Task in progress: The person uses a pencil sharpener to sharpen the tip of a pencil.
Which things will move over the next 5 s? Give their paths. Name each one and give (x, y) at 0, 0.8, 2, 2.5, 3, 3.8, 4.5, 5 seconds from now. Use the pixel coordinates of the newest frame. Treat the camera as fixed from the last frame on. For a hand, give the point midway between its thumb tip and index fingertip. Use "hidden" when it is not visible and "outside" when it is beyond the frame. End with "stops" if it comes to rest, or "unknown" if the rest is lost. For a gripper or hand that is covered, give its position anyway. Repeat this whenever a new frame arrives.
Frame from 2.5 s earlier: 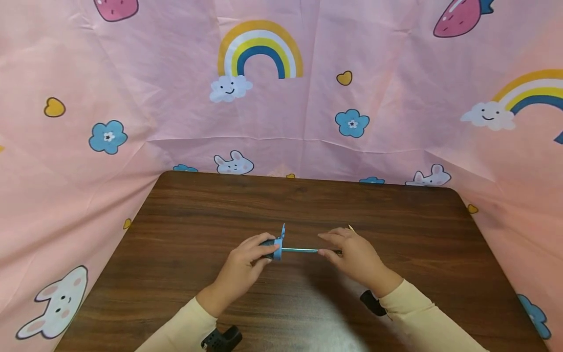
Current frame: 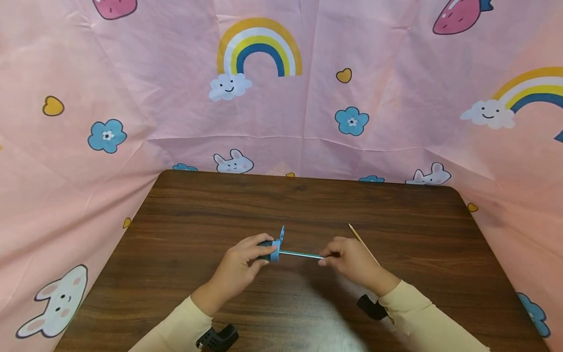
blue pencil sharpener: (272, 250) (271, 244) (274, 245) (266, 240) (270, 242) (269, 244) (271, 246) (274, 250)
teal pencil: (309, 256) (308, 244) (311, 250) (305, 239) (307, 241) (306, 246) (308, 247) (311, 258)
left hand: (265, 255) (264, 248) (267, 251) (259, 243) (262, 243) (262, 248) (263, 248) (266, 255)
right hand: (310, 264) (306, 242) (310, 257) (308, 235) (313, 238) (307, 233) (313, 247) (315, 264)

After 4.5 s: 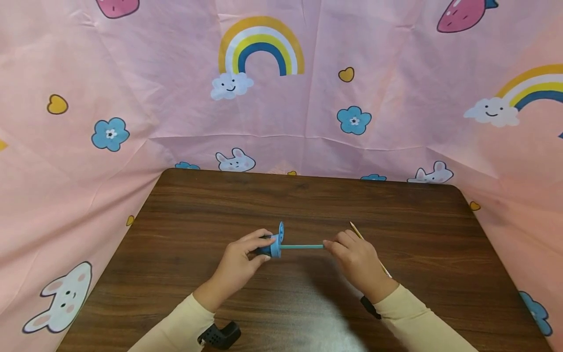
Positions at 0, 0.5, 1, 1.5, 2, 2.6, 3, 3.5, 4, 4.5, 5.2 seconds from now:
blue pencil sharpener: (273, 245) (275, 249) (272, 241) (272, 246) (276, 246) (273, 244) (274, 249) (278, 249) (274, 244) (268, 238) (267, 236)
teal pencil: (310, 246) (312, 257) (309, 240) (308, 248) (313, 249) (310, 244) (311, 254) (315, 252) (316, 247) (322, 242) (335, 231)
right hand: (314, 246) (317, 263) (312, 239) (312, 252) (312, 254) (312, 242) (311, 259) (314, 256) (315, 250) (321, 246) (329, 240)

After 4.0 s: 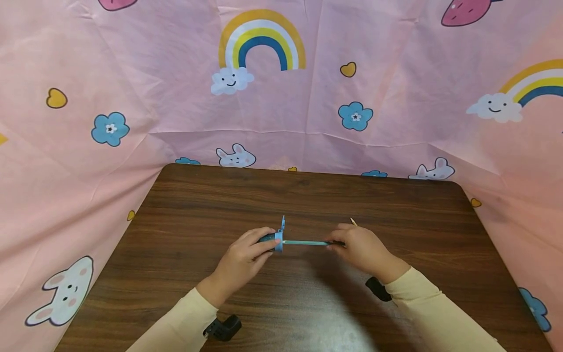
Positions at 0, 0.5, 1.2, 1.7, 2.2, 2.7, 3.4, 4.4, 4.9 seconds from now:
blue pencil sharpener: (274, 241) (268, 234) (267, 232) (268, 232) (271, 232) (271, 233) stops
teal pencil: (317, 243) (322, 238) (335, 228) (343, 229) (356, 228) (364, 229) (374, 235) (389, 241) (393, 242)
left hand: (267, 248) (260, 241) (259, 236) (260, 234) (263, 234) (264, 234) (267, 235) stops
right hand: (316, 246) (321, 242) (330, 236) (337, 236) (349, 234) (357, 234) (367, 239) (382, 245) (386, 246)

